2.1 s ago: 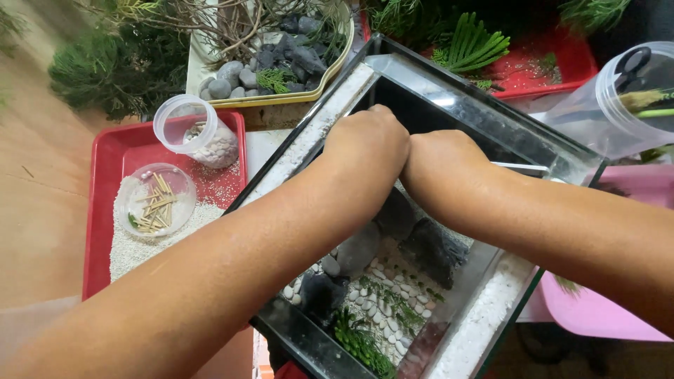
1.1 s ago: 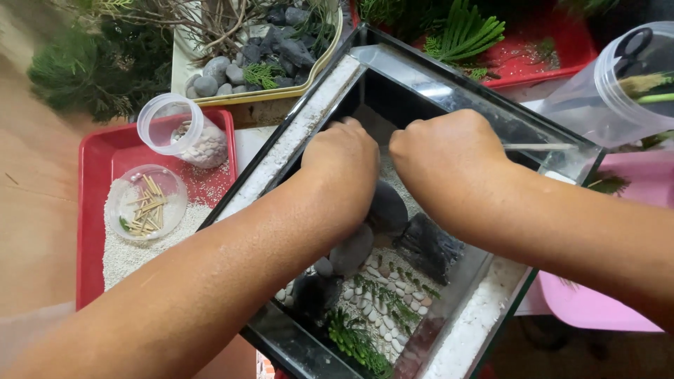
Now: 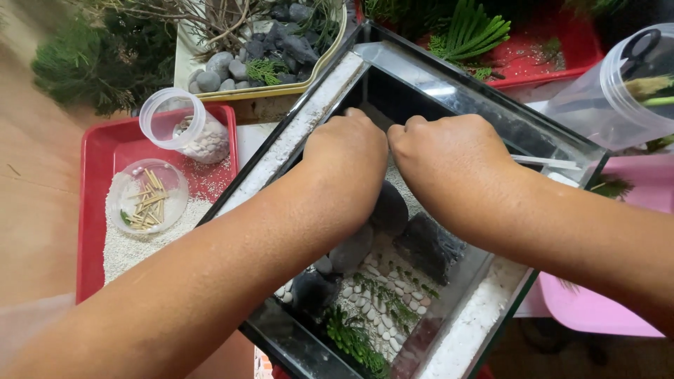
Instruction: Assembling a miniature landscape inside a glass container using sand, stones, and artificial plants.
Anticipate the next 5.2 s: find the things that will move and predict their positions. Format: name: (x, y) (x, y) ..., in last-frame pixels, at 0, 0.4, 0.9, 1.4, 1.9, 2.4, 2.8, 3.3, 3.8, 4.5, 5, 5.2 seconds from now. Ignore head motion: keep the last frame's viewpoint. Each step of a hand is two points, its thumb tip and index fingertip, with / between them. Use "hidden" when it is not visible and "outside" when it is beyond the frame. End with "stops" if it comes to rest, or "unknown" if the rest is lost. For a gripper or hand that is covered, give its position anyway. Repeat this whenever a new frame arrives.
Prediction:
long metal tweezers: (514, 159) (508, 161) (514, 166) (470, 133) (578, 110) (667, 165) (638, 221) outside outside (646, 201) (602, 125) (573, 74)
long green needle sprig: hidden hidden hidden hidden (620, 250) (620, 250) (620, 250) (620, 250) (628, 246) outside outside (479, 112)
left hand: (359, 170)/(365, 148) (359, 158)/(362, 145) (308, 100)/(321, 102) (260, 162)/(267, 119) (206, 175)/(213, 129) (202, 179)/(211, 138) (218, 185)/(224, 145) (221, 184)/(227, 146) (231, 179)/(233, 148) (230, 182)/(232, 147) (320, 181)/(323, 138) (443, 179)/(425, 97)
right hand: (430, 160)/(413, 158) (422, 160)/(409, 158) (488, 171)/(463, 166) (499, 152)/(500, 149) (635, 151)/(625, 123) (649, 211)/(633, 181) (617, 263)/(611, 247) (660, 258)/(658, 262) (655, 260)/(657, 244) outside (651, 176)/(623, 161) (486, 137)/(483, 113)

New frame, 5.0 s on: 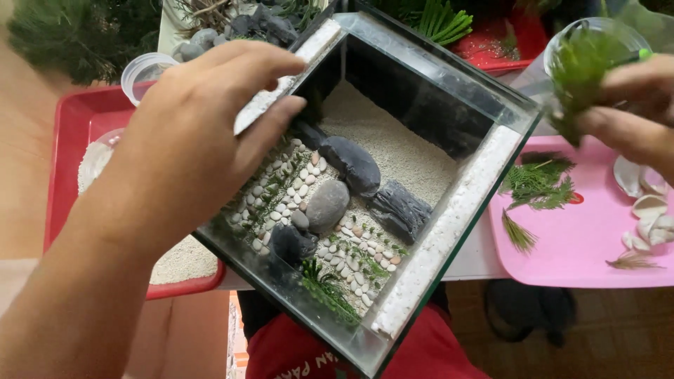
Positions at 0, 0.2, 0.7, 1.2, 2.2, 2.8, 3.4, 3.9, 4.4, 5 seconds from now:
square glass tank: (360, 177) (360, 177) (360, 177) (360, 177) (362, 180) (351, 182) stops
long metal tweezers: (535, 74) (508, 20) (513, 13) (630, 117) (617, 51) (579, 25) (470, 88) (453, 115) (365, 94) (363, 96)
long green needle sprig: (579, 76) (430, 30) (346, 0) (257, 10) (225, 105) (218, 121) (314, 64) hidden hidden hidden
left hand: (298, 100)/(302, 63) (403, 100)/(389, 25) (355, 39)/(344, 9) outside (194, 93)/(204, 79) (191, 114)/(191, 100) (317, 57)/(316, 49) (325, 48)/(328, 44) (324, 53)/(325, 39) (321, 56)/(321, 40)
right hand: (573, 118)/(554, 109) (442, 80)/(440, 59) (506, 56)/(488, 11) (593, 98)/(576, 84) (570, 45)/(517, 85) (535, 17)/(491, 61) (509, 103)/(484, 71) (464, 128)/(448, 124) (423, 112)/(402, 107) (396, 105)/(399, 113)

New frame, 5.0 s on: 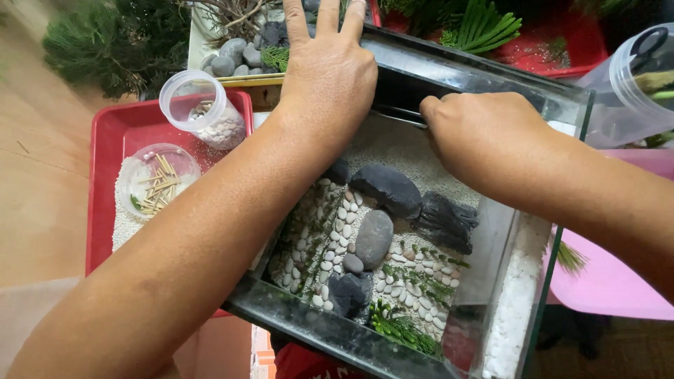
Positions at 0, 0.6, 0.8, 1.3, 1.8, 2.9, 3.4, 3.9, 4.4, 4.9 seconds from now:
long metal tweezers: (413, 117) (412, 118) (413, 118) (411, 110) (404, 112) (393, 111) (390, 112) (398, 118) (393, 113) (389, 114)
left hand: (366, 74)/(364, 56) (367, 72)/(364, 56) (369, 71)/(365, 52) (382, 64)/(356, 62) (373, 124)/(359, 122) (372, 117)/(361, 91) (372, 111)/(361, 88) (373, 122)/(362, 90) (373, 124)/(365, 90) (375, 116)/(361, 85)
right hand: (449, 128)/(451, 134) (456, 131)/(450, 135) (467, 133)/(452, 135) (469, 130)/(450, 129) (461, 132)/(443, 129) (457, 136)/(434, 136) (443, 132)/(428, 139) (451, 132)/(435, 134) (446, 133)/(429, 132) (446, 134)/(429, 136)

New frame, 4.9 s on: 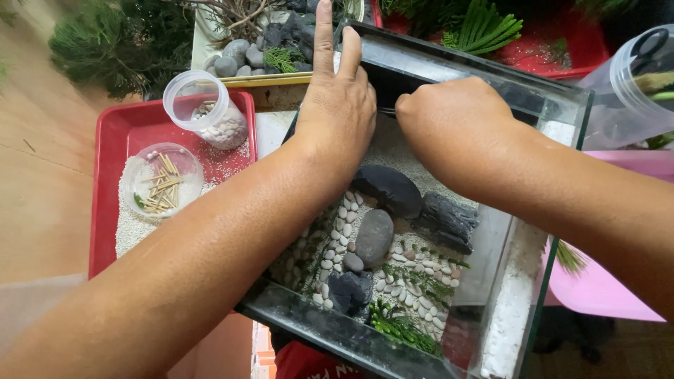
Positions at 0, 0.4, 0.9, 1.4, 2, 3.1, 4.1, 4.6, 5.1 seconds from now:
long metal tweezers: (389, 113) (390, 113) (391, 114) (391, 116) (400, 117) (403, 118) (510, 135) (592, 103) (615, 136)
left hand: (374, 115)/(361, 84) (375, 117)/(363, 88) (373, 117)/(363, 89) (373, 117)/(363, 90) (372, 121)/(362, 93) (374, 119)/(363, 91) (377, 115)/(368, 98) (285, 100)/(298, 70) (220, 287)/(236, 224)
right hand: (445, 132)/(428, 134) (443, 130)/(427, 133) (449, 132)/(431, 137) (448, 135)/(431, 140) (464, 138)/(444, 140) (466, 134)/(446, 134) (531, 150)/(563, 165) (642, 150)/(641, 115) (635, 188)/(621, 173)

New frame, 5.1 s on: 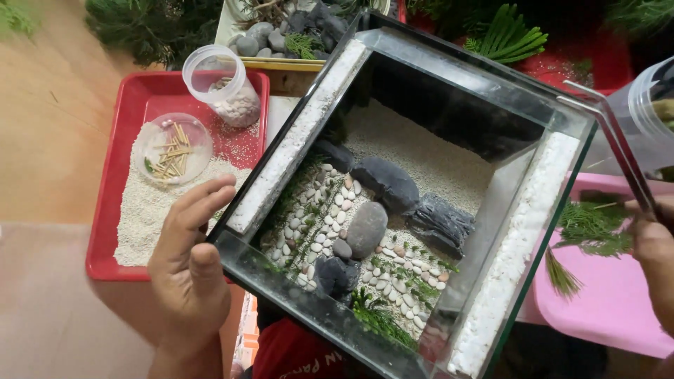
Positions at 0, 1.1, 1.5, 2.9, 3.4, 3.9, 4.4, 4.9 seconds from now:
long metal tweezers: (630, 168) (623, 158) (620, 154) (575, 99) (486, 91) (534, 109) (504, 124) (477, 139)
tiny green plant piece: hidden hidden hidden (413, 95) (337, 94) (352, 78) (371, 72) hidden
left hand: (205, 248)/(232, 195) (217, 233)/(228, 184) (212, 238)/(224, 189) (286, 116)/(291, 71) (339, 104)/(337, 96) (358, 87)/(364, 81) (373, 80)/(381, 72) (377, 100)/(386, 95)
right hand: (643, 223)/(631, 207) (673, 189)/outside (659, 151)/(668, 161) (626, 112)/(589, 93) (508, 93)/(493, 82) (567, 128)/(549, 90) (517, 136)/(514, 121) (491, 146)/(502, 155)

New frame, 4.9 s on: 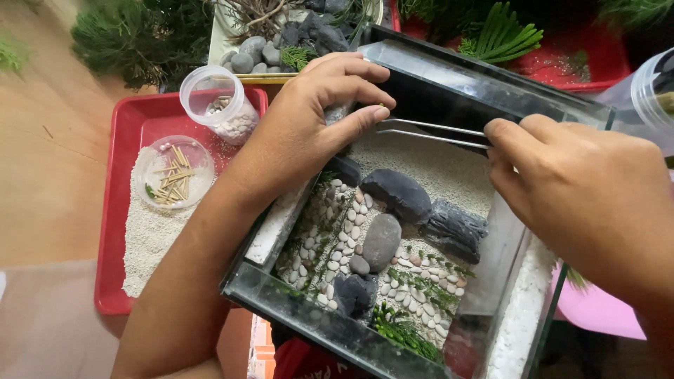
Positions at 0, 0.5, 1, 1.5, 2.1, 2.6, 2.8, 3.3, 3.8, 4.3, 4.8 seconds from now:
long metal tweezers: (484, 140) (493, 132) (484, 133) (491, 142) (494, 134) (493, 130) (492, 131) (490, 132) (480, 132) (480, 130) (400, 126)
left hand: (384, 112)/(393, 106) (385, 111)/(389, 107) (383, 110)/(389, 107) (384, 110)/(390, 106) (385, 112)/(386, 108) (385, 113)/(386, 109) (386, 113)/(387, 109) (386, 115)/(387, 111) (386, 106)/(391, 79) (361, 88)/(354, 32) (363, 89)/(360, 35)
right hand: (500, 147)/(512, 155) (512, 145)/(531, 166) (502, 145)/(502, 135) (495, 155)/(485, 136) (493, 145)/(491, 133) (496, 141)/(492, 128) (493, 143)/(488, 131) (495, 139)/(492, 135) (490, 144)/(504, 149) (463, 135)/(440, 132) (461, 144)/(423, 127)

